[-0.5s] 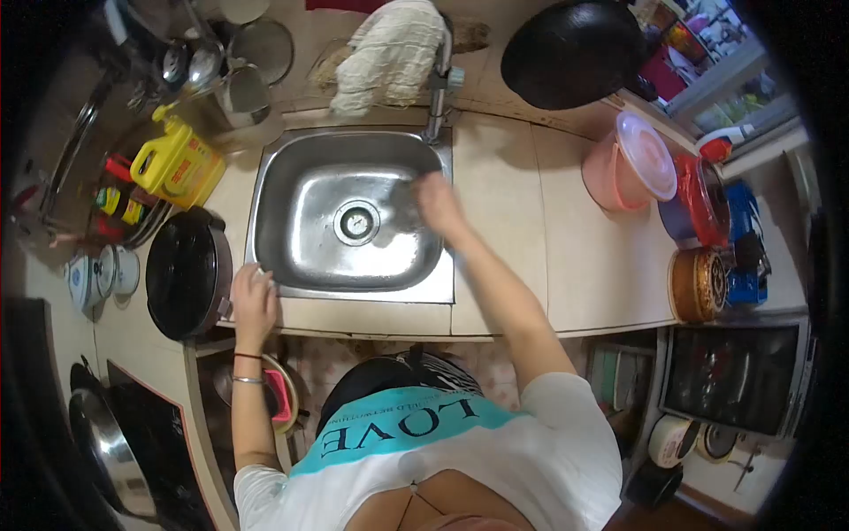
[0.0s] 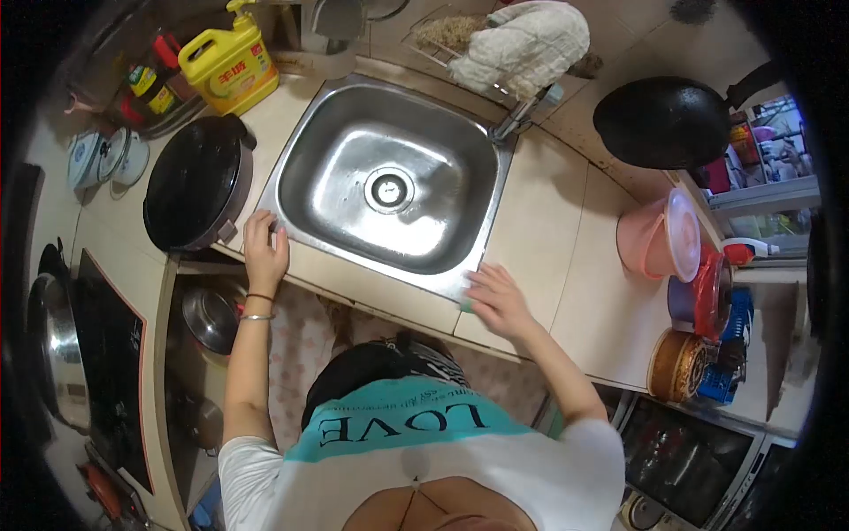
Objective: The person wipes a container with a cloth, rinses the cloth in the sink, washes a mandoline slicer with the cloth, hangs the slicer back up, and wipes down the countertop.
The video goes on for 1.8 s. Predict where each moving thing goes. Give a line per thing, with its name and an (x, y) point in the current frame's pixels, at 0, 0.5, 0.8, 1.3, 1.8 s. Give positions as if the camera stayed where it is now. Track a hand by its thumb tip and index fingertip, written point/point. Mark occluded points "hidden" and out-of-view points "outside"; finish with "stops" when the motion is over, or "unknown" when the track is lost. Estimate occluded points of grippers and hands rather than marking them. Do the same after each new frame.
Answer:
small green scouring cloth: (468, 303) (387, 197) (528, 146) (455, 222) (477, 245)
right hand: (477, 305)/(472, 292) (387, 184)/(390, 187) (531, 147)/(527, 147) (469, 213)/(466, 210) (490, 251)/(484, 240)

